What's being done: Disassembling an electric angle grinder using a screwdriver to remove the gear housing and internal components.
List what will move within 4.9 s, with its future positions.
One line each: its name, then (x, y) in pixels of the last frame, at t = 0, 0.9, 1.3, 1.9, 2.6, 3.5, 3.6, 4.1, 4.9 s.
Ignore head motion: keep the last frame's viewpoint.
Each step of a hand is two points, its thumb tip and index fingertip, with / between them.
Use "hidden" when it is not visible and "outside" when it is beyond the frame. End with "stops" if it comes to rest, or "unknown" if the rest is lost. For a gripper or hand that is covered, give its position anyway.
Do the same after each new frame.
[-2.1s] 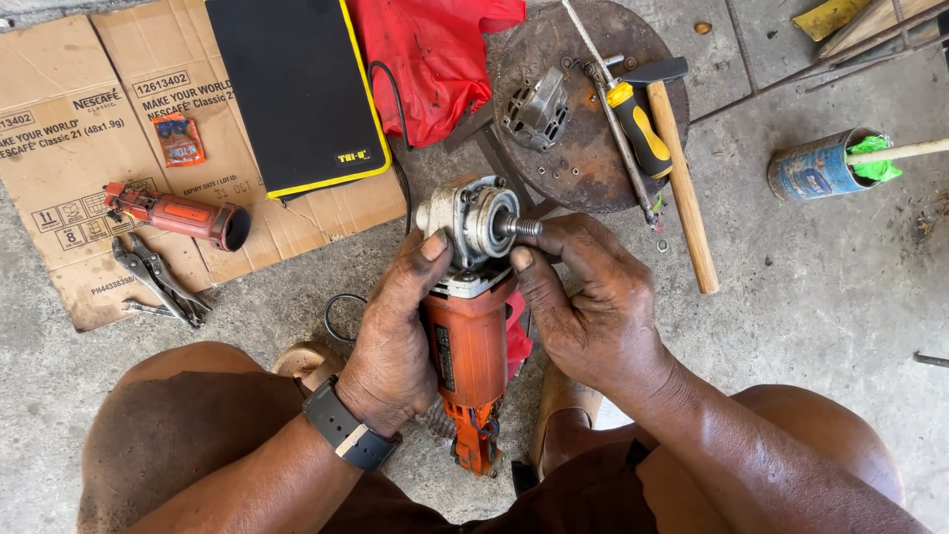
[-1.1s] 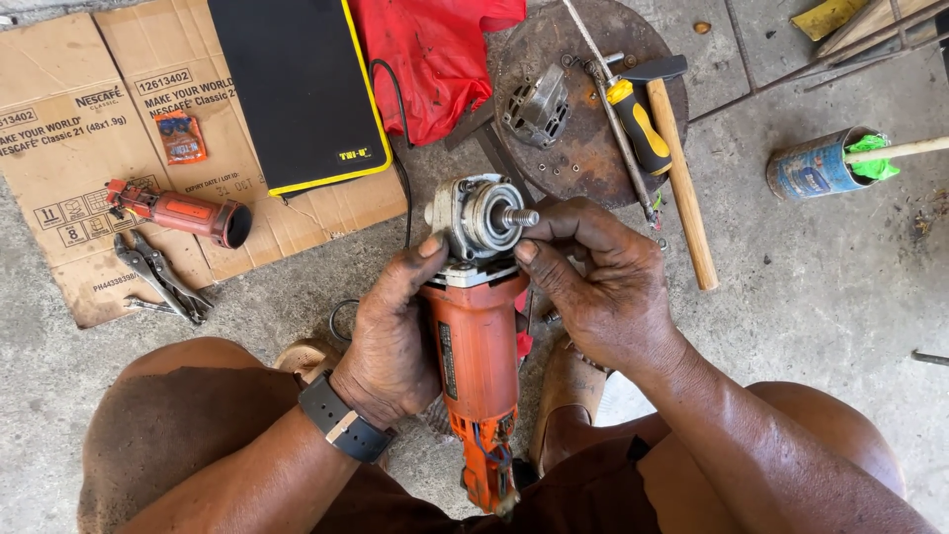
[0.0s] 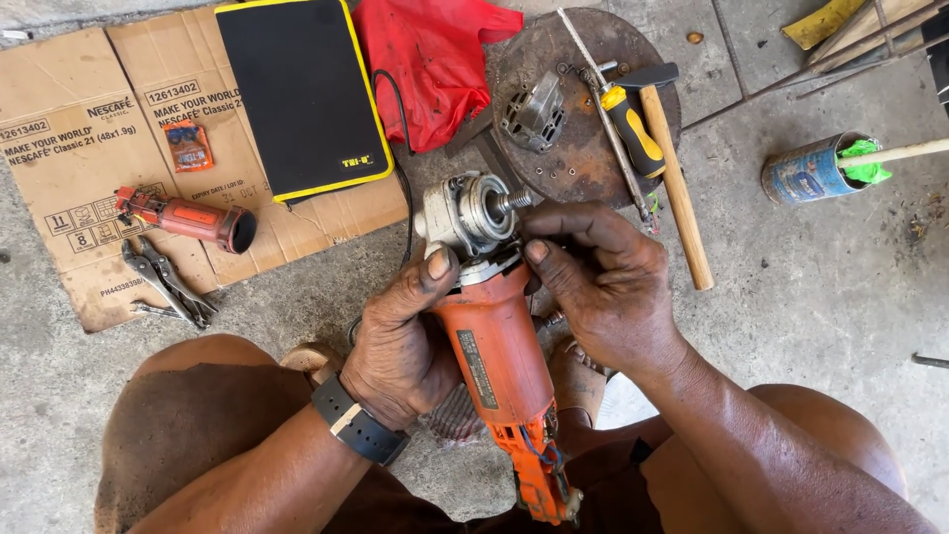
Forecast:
orange angle grinder: (489, 326) (498, 339) (507, 340) (486, 344) (481, 344) (464, 336) (461, 331) (460, 331) (505, 473)
yellow and black screwdriver handle: (633, 132) (633, 132) (633, 132) (633, 132) (633, 132) (633, 132) (633, 132) (635, 126) outside
metal screwdriver shaft: (583, 47) (583, 47) (583, 47) (583, 47) (583, 47) (583, 47) (583, 47) (586, 47) outside
left hand: (445, 263)/(488, 219) (485, 311)/(495, 237) (466, 298)/(492, 228) (411, 263)/(467, 245) (403, 265)/(465, 245) (360, 257)/(442, 223) (354, 254)/(435, 223) (350, 254)/(431, 219) (403, 382)/(494, 304)
right hand: (532, 249)/(531, 228) (535, 254)/(531, 243) (548, 276)/(530, 249) (524, 290)/(503, 254) (521, 288)/(497, 248) (663, 164)/(671, 144) (635, 163)/(656, 138) (628, 154)/(648, 135) (835, 264)/(762, 194)

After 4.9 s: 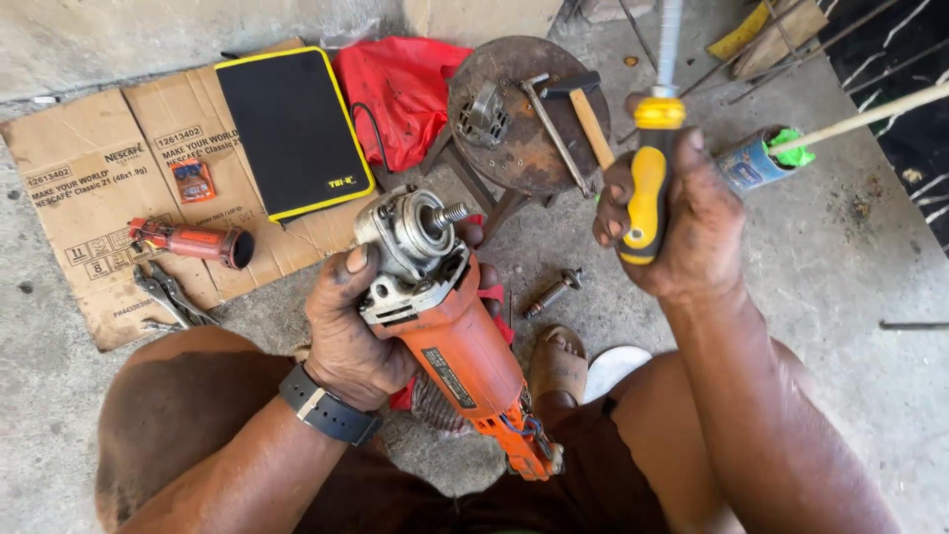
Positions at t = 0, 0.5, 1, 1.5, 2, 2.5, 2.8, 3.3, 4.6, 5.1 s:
orange angle grinder: (454, 338) (480, 430) (484, 422) (465, 423) (475, 415) (474, 418) (478, 426) (479, 421) (454, 418) (458, 420)
yellow and black screwdriver handle: (649, 181) (618, 435) (574, 390) (510, 405) (539, 421) (528, 432) (541, 431) (537, 421) (530, 382) (533, 394)
metal screwdriver shaft: (669, 42) (816, 411) (733, 396) (637, 385) (616, 428) (598, 407) (608, 404) (604, 406) (720, 398) (705, 407)
left hand: (364, 258)/(436, 213) (410, 355)/(476, 305) (417, 341)/(496, 296) (410, 343)/(480, 305) (435, 326)/(478, 307) (440, 325)/(488, 313) (438, 329)/(488, 313) (441, 325)/(491, 301) (381, 345)/(461, 303) (389, 351)/(470, 302)
right hand: (678, 148)/(633, 115) (709, 293)/(678, 268) (657, 291)/(631, 278) (690, 341)/(739, 327) (590, 354)/(590, 328) (600, 349)/(596, 337) (610, 346)/(613, 332) (600, 354)/(602, 338) (785, 307)/(767, 307) (767, 332)/(746, 330)

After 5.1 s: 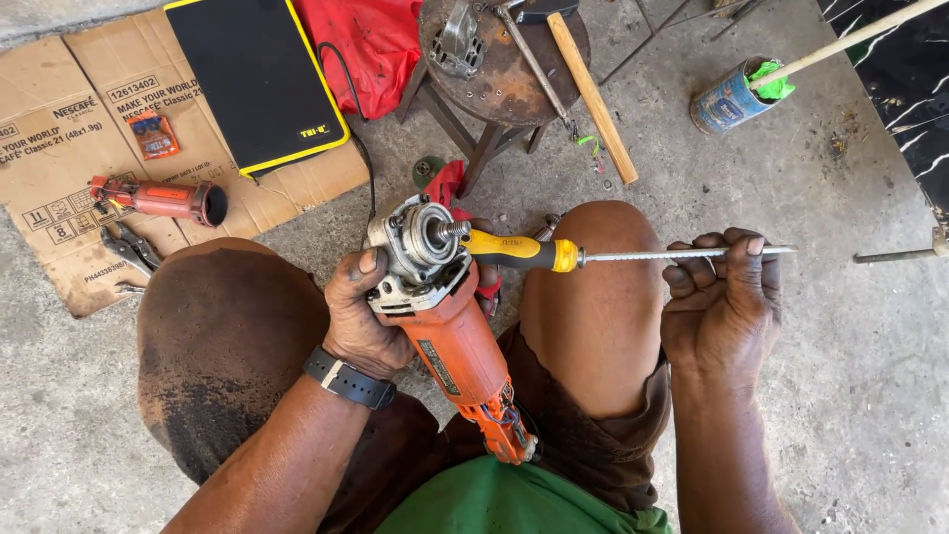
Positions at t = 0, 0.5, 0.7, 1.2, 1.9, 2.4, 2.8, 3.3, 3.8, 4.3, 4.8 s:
orange angle grinder: (449, 332) (437, 333) (443, 339) (463, 333) (452, 342) (459, 339) (447, 336) (451, 339) (466, 339) (407, 318) (417, 315)
yellow and black screwdriver handle: (519, 252) (511, 257) (514, 269) (533, 272) (526, 274) (527, 275) (516, 268) (518, 274) (530, 277) (469, 229) (483, 234)
metal screwdriver shaft: (688, 254) (666, 277) (652, 290) (639, 297) (661, 299) (695, 314) (608, 285) (576, 285) (589, 262) (608, 228) (627, 242)
left hand: (376, 263)/(456, 220) (364, 260)/(409, 236) (382, 279)/(471, 230) (414, 270)/(484, 231) (399, 279)/(470, 233) (413, 270)/(476, 235) (419, 260)/(458, 244) (421, 261)/(456, 239) (430, 266)/(473, 242) (309, 254)/(376, 210) (331, 251)/(403, 210)
right hand: (749, 238)/(729, 240) (698, 278)/(691, 271) (680, 297)/(677, 285) (646, 315)/(639, 294) (584, 294)/(585, 280) (573, 302)/(548, 246) (584, 289)/(574, 273) (573, 289)/(561, 273) (571, 298)/(559, 265) (686, 275)/(672, 269) (622, 233)/(593, 232)

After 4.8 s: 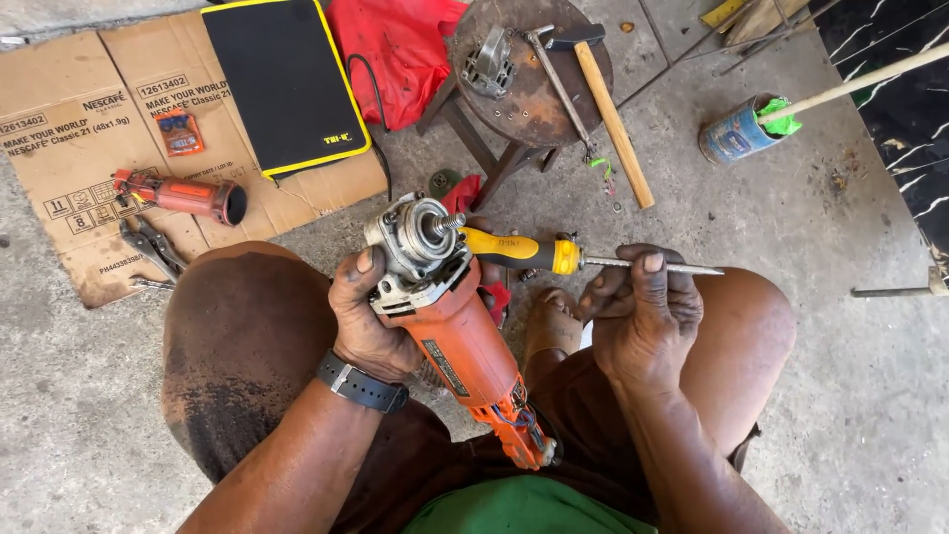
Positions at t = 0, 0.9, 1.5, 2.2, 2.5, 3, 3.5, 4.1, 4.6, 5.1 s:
orange angle grinder: (451, 326) (446, 297) (439, 292) (438, 298) (439, 297) (441, 299) (437, 298) (452, 293) (458, 302) (457, 304)
yellow and black screwdriver handle: (519, 251) (619, 294) (627, 296) (624, 277) (628, 270) (641, 227) (686, 193) (519, 211) (517, 223) (516, 231)
metal screwdriver shaft: (654, 266) (682, 169) (527, 255) (520, 250) (522, 245) (530, 223) (573, 143) (507, 82) (502, 104) (501, 113)
left hand: (373, 260)/(441, 223) (364, 228)/(417, 202) (361, 214)/(435, 184) (365, 217)/(435, 185) (368, 216)/(434, 192) (383, 217)/(442, 194) (362, 215)/(426, 184) (400, 208)/(421, 204) (415, 206)/(438, 206) (416, 206)/(442, 206)
right hand: (650, 257)/(620, 254) (606, 277)/(624, 218) (597, 317)/(607, 268) (596, 283)/(608, 253) (601, 278)/(612, 248) (626, 248)/(624, 202) (666, 203)/(659, 175) (468, 216)/(471, 194) (464, 234)/(472, 216) (468, 238)/(477, 225)

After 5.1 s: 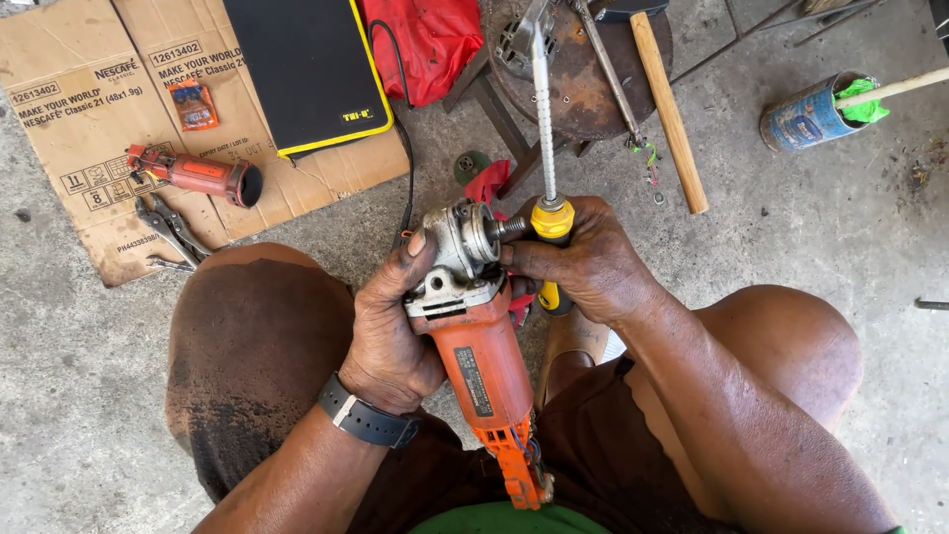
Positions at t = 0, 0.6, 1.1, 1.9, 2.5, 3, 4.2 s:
orange angle grinder: (479, 338) (478, 342) (478, 343) (455, 326) (456, 314) (457, 322) (460, 324)
yellow and black screwdriver handle: (552, 252) (552, 258) (566, 270) (646, 229) (810, 168) (718, 184) (687, 191)
metal screwdriver shaft: (544, 113) (549, 121) (584, 152) (591, 111) (632, 144) (563, 219) (543, 227)
left hand: (437, 232)/(467, 229) (452, 237)/(482, 228) (443, 241)/(474, 233) (351, 235)/(423, 212) (363, 226)/(427, 202) (363, 233)/(424, 213) (368, 234)/(435, 214)
right hand: (495, 257)/(507, 242) (502, 262)/(508, 248) (514, 262)/(515, 243) (632, 265)/(648, 187) (881, 157)/(862, 147) (799, 140)/(753, 156) (760, 137)/(717, 162)

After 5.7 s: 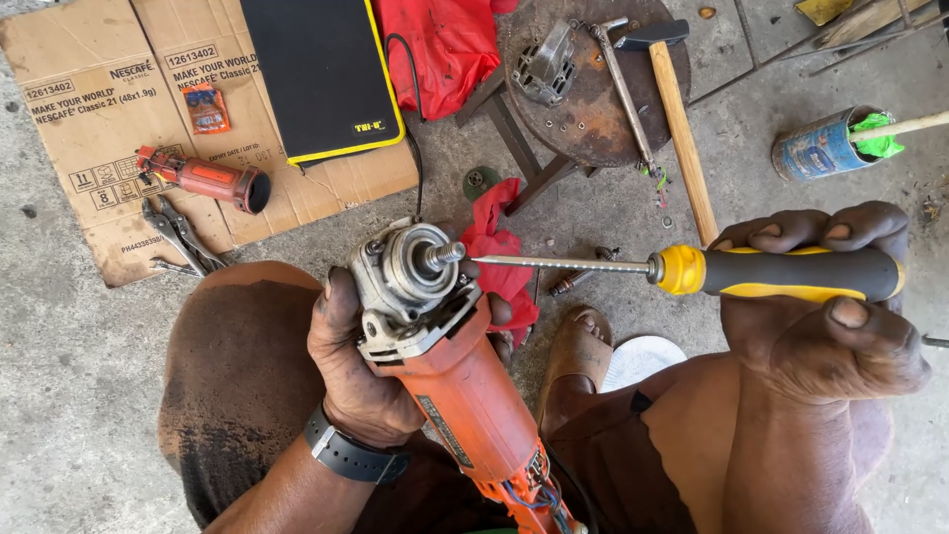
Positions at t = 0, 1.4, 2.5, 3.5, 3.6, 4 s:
orange angle grinder: (449, 375) (461, 387) (466, 387) (467, 374) (466, 374) (475, 378)
yellow and black screwdriver handle: (778, 273) (739, 247) (734, 247) (743, 246) (750, 242) (765, 247)
left hand: (337, 281)/(427, 244) (348, 292)/(461, 249) (362, 292)/(445, 245) (384, 267)/(445, 254) (385, 268)/(448, 254) (402, 269)/(468, 256)
right hand: (848, 311)/(839, 242) (818, 222)/(785, 216) (820, 219)/(784, 214) (867, 227)/(798, 203) (849, 226)/(805, 201) (851, 223)/(830, 205)

